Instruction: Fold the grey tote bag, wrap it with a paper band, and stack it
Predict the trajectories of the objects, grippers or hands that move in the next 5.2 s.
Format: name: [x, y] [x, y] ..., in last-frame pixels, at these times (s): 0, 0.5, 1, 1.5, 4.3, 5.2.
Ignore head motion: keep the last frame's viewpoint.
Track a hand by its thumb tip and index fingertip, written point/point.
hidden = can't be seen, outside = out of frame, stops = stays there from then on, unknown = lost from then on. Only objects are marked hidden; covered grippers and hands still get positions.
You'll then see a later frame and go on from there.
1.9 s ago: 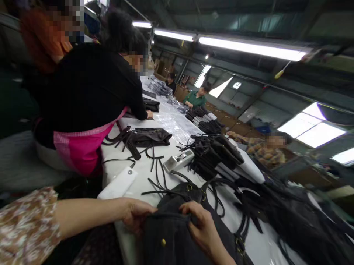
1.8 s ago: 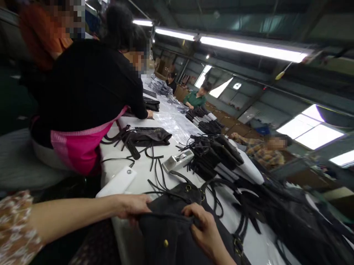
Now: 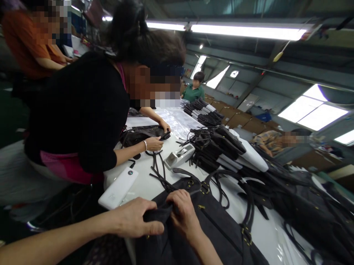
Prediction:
dark grey tote bag: [202, 232] [203, 235] [202, 229] [200, 235] outside outside
left hand: [163, 221]/[155, 222] [181, 197]/[176, 200] [182, 173]/[181, 180] [171, 181]/[165, 182] outside outside
right hand: [174, 210]/[167, 205] [203, 207]/[202, 198] [184, 199]/[189, 190] [169, 207]/[171, 189] outside outside

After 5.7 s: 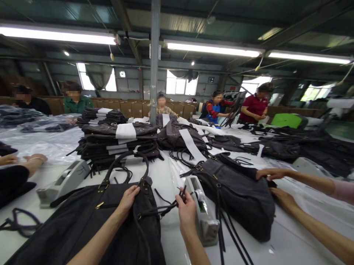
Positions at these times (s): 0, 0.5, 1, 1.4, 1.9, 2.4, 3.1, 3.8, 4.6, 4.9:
dark grey tote bag: [94, 232] [98, 230] [98, 228] [107, 224] [104, 232] [99, 248] [90, 262] [94, 255] [97, 248] [102, 238]
left hand: [142, 187]/[141, 189] [145, 182]/[144, 185] [147, 205]/[144, 201] [149, 207]/[147, 204] [159, 210]/[152, 195] [154, 221]/[155, 204] [162, 219]/[161, 206] [157, 218]/[159, 205] [161, 205]/[159, 201] [148, 205]/[152, 195]
right hand: [177, 193]/[180, 187] [190, 228]/[185, 222] [149, 215]/[148, 217] [171, 218]/[169, 210] [156, 208]/[153, 194] [166, 250]/[166, 246] outside/[157, 250] outside [162, 235]/[155, 222] [176, 216]/[170, 207]

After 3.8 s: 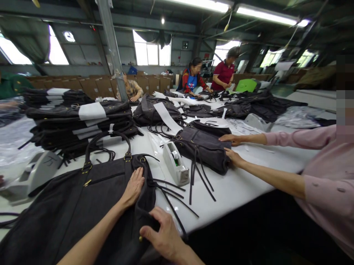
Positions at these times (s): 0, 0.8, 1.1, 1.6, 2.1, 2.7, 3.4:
dark grey tote bag: [88, 213] [91, 210] [94, 202] [94, 200] [96, 197] [98, 198] [97, 203]
left hand: [143, 178]/[144, 169] [145, 168]/[143, 166] [133, 170]/[135, 163] [135, 170]/[137, 162] [141, 160]/[142, 158] [144, 160]/[146, 157] [145, 163]/[147, 156]
right hand: [142, 226]/[147, 222] [147, 186]/[141, 180] [158, 172]/[152, 167] [140, 171]/[139, 162] [141, 169]/[138, 162] [151, 172]/[148, 173] [141, 167]/[140, 167]

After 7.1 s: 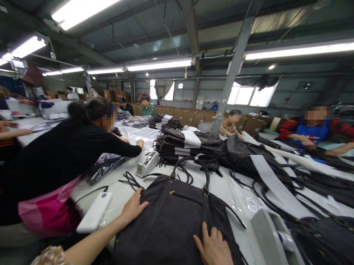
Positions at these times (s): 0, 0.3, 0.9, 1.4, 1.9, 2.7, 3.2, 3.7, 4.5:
dark grey tote bag: [177, 225] [175, 222] [180, 217] [180, 220] [178, 229] [176, 233] [175, 227] [174, 228] [167, 239]
left hand: [146, 201]/[143, 190] [154, 184]/[152, 175] [164, 177]/[161, 178] [162, 175]/[160, 179] [163, 175]/[159, 178] [125, 206]/[131, 201] [107, 260]/[132, 212] [124, 234]/[129, 221] [117, 230]/[119, 214]
right hand: [198, 234]/[204, 223] [196, 232]/[202, 223] [196, 234]/[203, 223] [195, 236]/[203, 224] [194, 233]/[203, 221] [193, 233]/[193, 222] [197, 233]/[193, 224] [198, 233]/[192, 224] outside/[208, 259]

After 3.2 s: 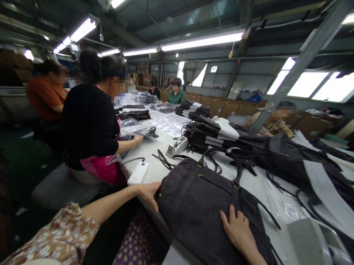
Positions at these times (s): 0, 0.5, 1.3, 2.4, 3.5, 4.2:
dark grey tote bag: [207, 208] [205, 208] [203, 214] [207, 210] [210, 206] [210, 205]
left hand: [155, 212]/[171, 185] [164, 199]/[167, 191] [158, 194]/[158, 183] [171, 195]/[169, 190] [183, 217]/[186, 201] [167, 189]/[176, 168]
right hand: [227, 220]/[222, 211] [228, 220]/[221, 211] outside/[246, 242] [244, 263]/outside [217, 234]/[221, 232] [216, 231]/[218, 233]

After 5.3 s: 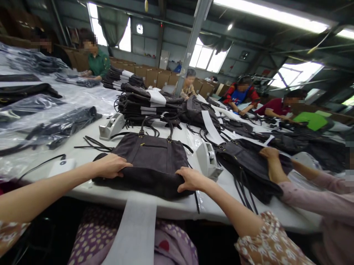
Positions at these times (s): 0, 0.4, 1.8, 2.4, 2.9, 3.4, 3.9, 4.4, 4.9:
left hand: [121, 173]/[131, 168] [116, 174]/[129, 171] [130, 179]/[139, 169] [125, 176]/[145, 170] [128, 170]/[144, 164] [124, 172]/[143, 167] [126, 175]/[144, 171] [129, 178]/[146, 176] [124, 175]/[145, 174]
right hand: [179, 190]/[178, 177] [182, 182]/[178, 178] [183, 181]/[181, 179] [182, 190]/[180, 176] [185, 181]/[192, 171] [184, 181]/[186, 176] [175, 186]/[182, 163] [187, 182]/[179, 176] [188, 182]/[184, 176]

